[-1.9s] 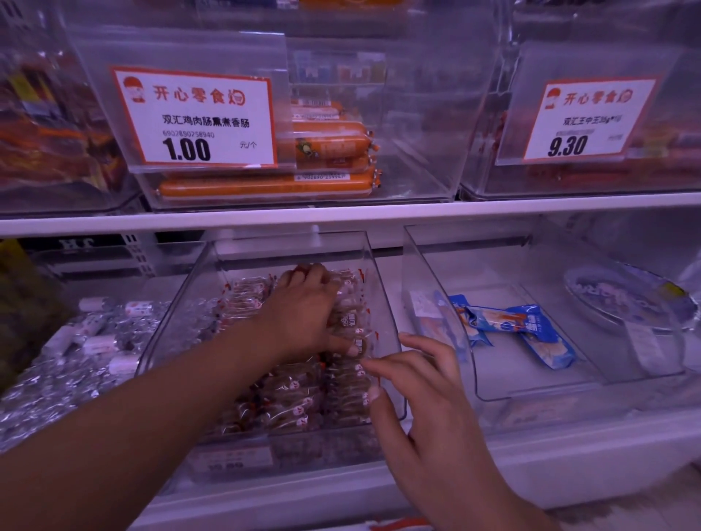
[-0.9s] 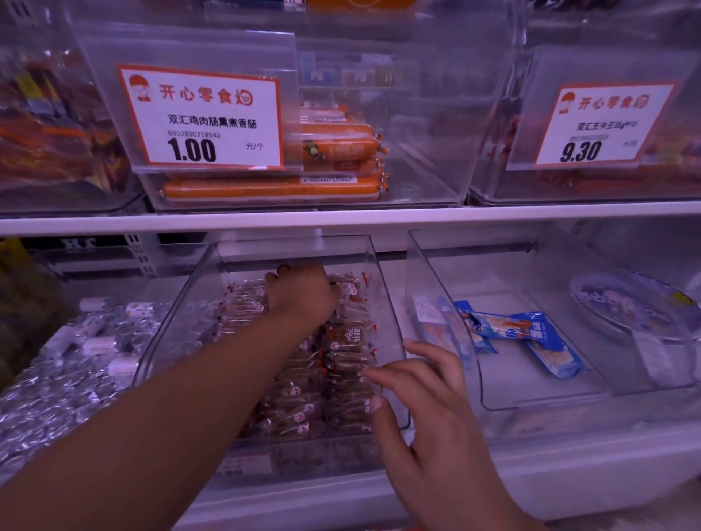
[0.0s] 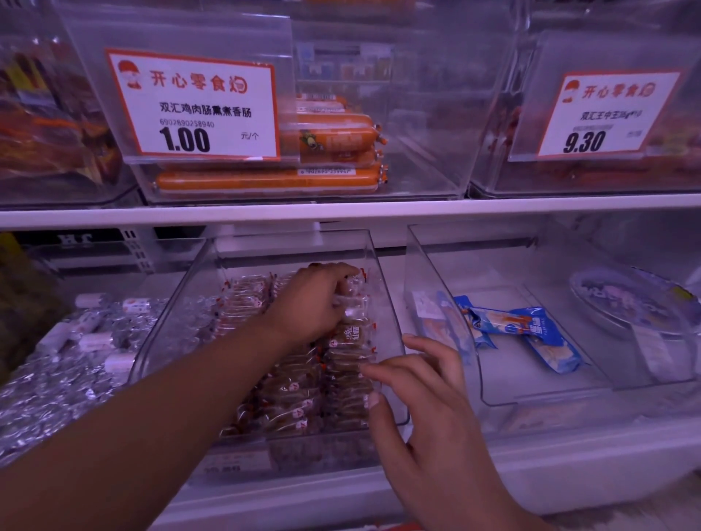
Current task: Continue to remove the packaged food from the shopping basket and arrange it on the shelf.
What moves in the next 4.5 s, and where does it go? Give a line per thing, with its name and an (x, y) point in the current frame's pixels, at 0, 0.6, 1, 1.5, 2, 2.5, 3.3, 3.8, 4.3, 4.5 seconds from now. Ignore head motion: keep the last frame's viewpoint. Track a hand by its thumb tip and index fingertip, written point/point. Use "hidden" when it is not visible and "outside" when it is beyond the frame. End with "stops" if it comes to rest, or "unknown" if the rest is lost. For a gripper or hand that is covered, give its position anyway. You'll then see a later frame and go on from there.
bunch of clear-wrapped hawthorn snacks: (353, 304) (354, 307) (351, 308) (353, 313) (355, 324) (347, 324) (337, 307) (336, 299) (339, 298) (343, 302)
left hand: (338, 306)/(356, 270) (350, 297)/(349, 281) (345, 305)/(350, 293) (354, 316)/(354, 308) (348, 316)/(353, 308) (352, 346)/(353, 307) (328, 299)/(331, 294) (326, 299)/(328, 289) (329, 299)/(322, 295) (347, 362)/(330, 339)
right hand: (380, 389)/(362, 365) (379, 391)/(362, 367) (379, 391)/(361, 369) (378, 392)/(361, 370) (377, 393)/(360, 372) (366, 379)/(356, 357) (343, 346)/(340, 309) (336, 322)/(337, 287) (342, 309)/(341, 282) (338, 307)/(342, 286)

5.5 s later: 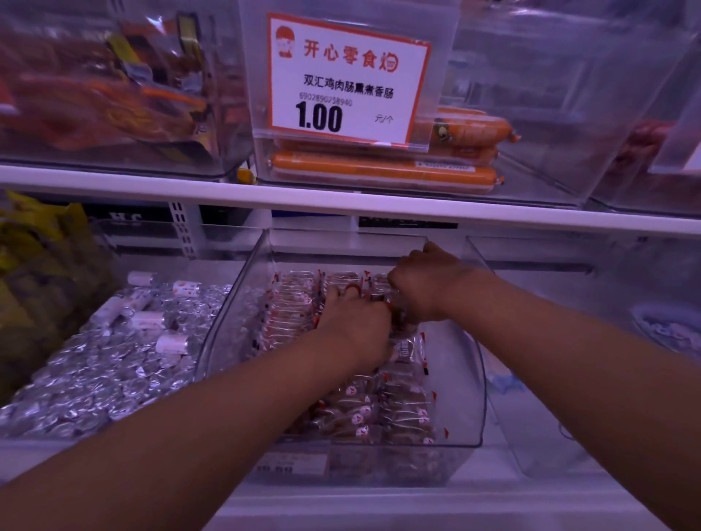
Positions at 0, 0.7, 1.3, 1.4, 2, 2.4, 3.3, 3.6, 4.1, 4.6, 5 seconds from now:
bunch of clear-wrapped hawthorn snacks: (399, 317) (398, 323) (389, 318) (383, 315) (388, 317) (396, 318) (389, 309) (375, 310) (389, 306) (393, 318) (393, 324)
left hand: (394, 346)/(386, 324) (393, 349)/(389, 307) (395, 346)/(391, 306) (393, 340)/(390, 317) (386, 316)/(384, 302) (387, 312)/(385, 299) (381, 294)/(384, 298) (366, 318)/(365, 312) (398, 322)/(387, 306) (387, 350)/(380, 323) (385, 347)/(390, 322)
right hand: (401, 305)/(401, 292) (392, 317)/(414, 309) (401, 358)/(400, 317) (396, 357)/(388, 311) (412, 359)/(396, 330) (411, 363)/(401, 342) (398, 364)/(402, 334) (396, 358)/(391, 324) (395, 350)/(391, 304) (395, 329)/(402, 323) (395, 355)/(399, 331)

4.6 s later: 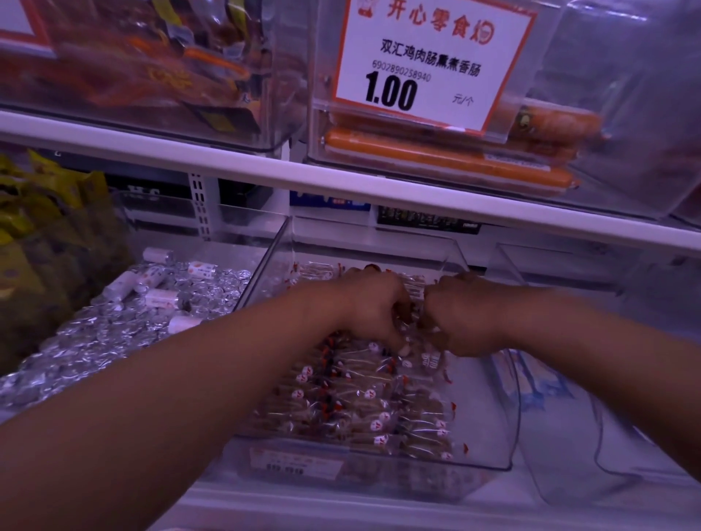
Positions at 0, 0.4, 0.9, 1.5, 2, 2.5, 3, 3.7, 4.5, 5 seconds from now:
bunch of clear-wrapped hawthorn snacks: (415, 321) (415, 327) (411, 331) (406, 321) (405, 314) (422, 323) (422, 324) (430, 329) (432, 329) (418, 325)
left hand: (407, 354)/(401, 324) (405, 350)/(412, 324) (402, 326)/(395, 323) (398, 320)/(406, 319) (399, 306)/(400, 304) (420, 358)/(398, 342) (416, 351)/(415, 342) (436, 341)/(443, 303) (434, 336)/(449, 290) (383, 362)/(371, 306)
right hand: (417, 332)/(425, 327) (415, 360)/(421, 335) (412, 394)/(423, 374) (422, 375)/(431, 359) (413, 345)/(411, 304) (419, 335)/(426, 312) (428, 331)/(428, 305) (461, 313)/(446, 292) (454, 367)/(442, 327) (420, 366)/(420, 323)

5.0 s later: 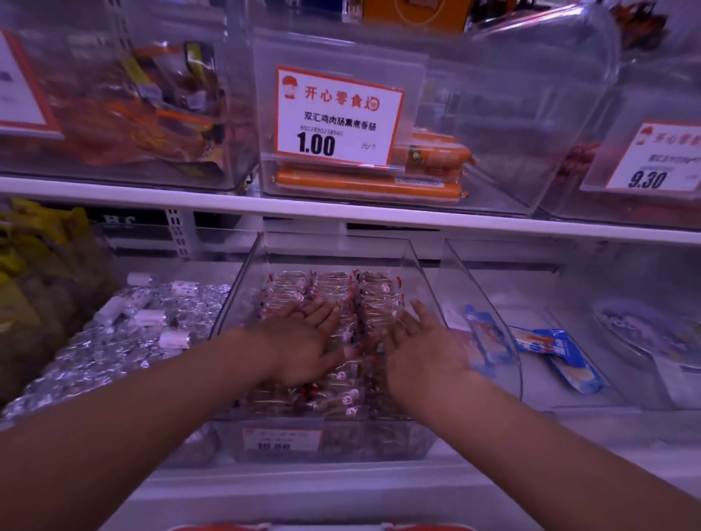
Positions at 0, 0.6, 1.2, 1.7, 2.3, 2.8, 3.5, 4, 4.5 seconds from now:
bunch of clear-wrapped hawthorn snacks: hidden hidden outside outside outside outside outside (360, 528) (366, 505)
left hand: (352, 351)/(340, 304) (339, 330)/(340, 296) outside outside outside outside outside (328, 493)/(357, 521) (367, 484)/(391, 519)
right hand: (383, 350)/(382, 314) (356, 385)/(359, 382) outside outside outside outside outside outside/(376, 502) outside/(374, 481)

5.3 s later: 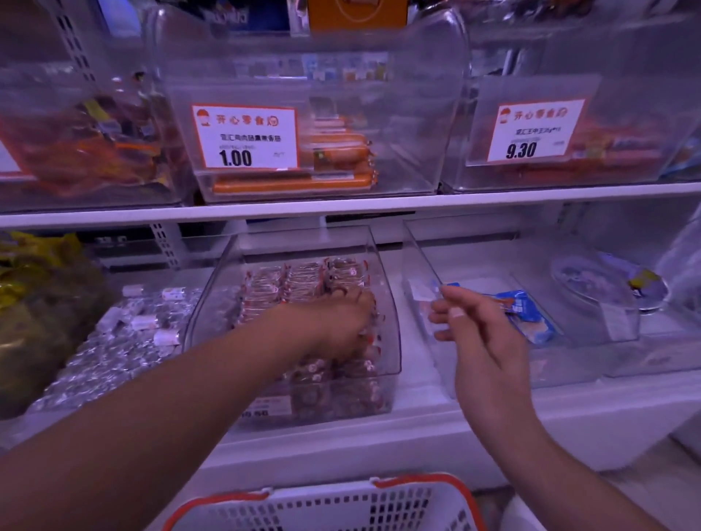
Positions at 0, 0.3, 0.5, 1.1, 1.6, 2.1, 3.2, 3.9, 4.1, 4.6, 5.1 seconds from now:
bunch of clear-wrapped hawthorn snacks: (365, 337) (362, 342) (363, 335) (364, 338) (354, 324) stops
bunch of clear-wrapped hawthorn snacks: outside outside outside outside outside outside outside outside outside outside (300, 529)
left hand: (371, 345)/(368, 302) (369, 366)/(361, 297) (369, 358)/(361, 288) (374, 356)/(369, 291) (313, 522)/(328, 516) outside outside outside outside outside (281, 487)/(314, 492)
right hand: (456, 308)/(441, 290) (421, 315)/(406, 297) (424, 320)/(411, 303) (417, 342)/(406, 323) outside outside outside outside outside outside (294, 516)/(291, 504)

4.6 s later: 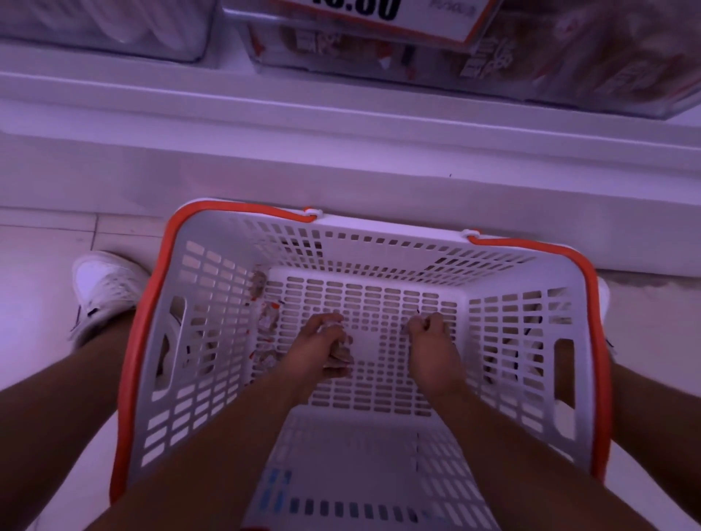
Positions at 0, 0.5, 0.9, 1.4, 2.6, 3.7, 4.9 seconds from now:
bunch of clear-wrapped hawthorn snacks: (341, 353) (390, 277) (329, 355) (518, 416) hidden hidden hidden
left hand: (344, 335)/(347, 322) (368, 212)/(402, 230) (379, 298)/(317, 224) unknown
right hand: (418, 352)/(413, 330) (389, 260)/(380, 241) (581, 386)/(624, 230) (604, 362)/(589, 313) unknown

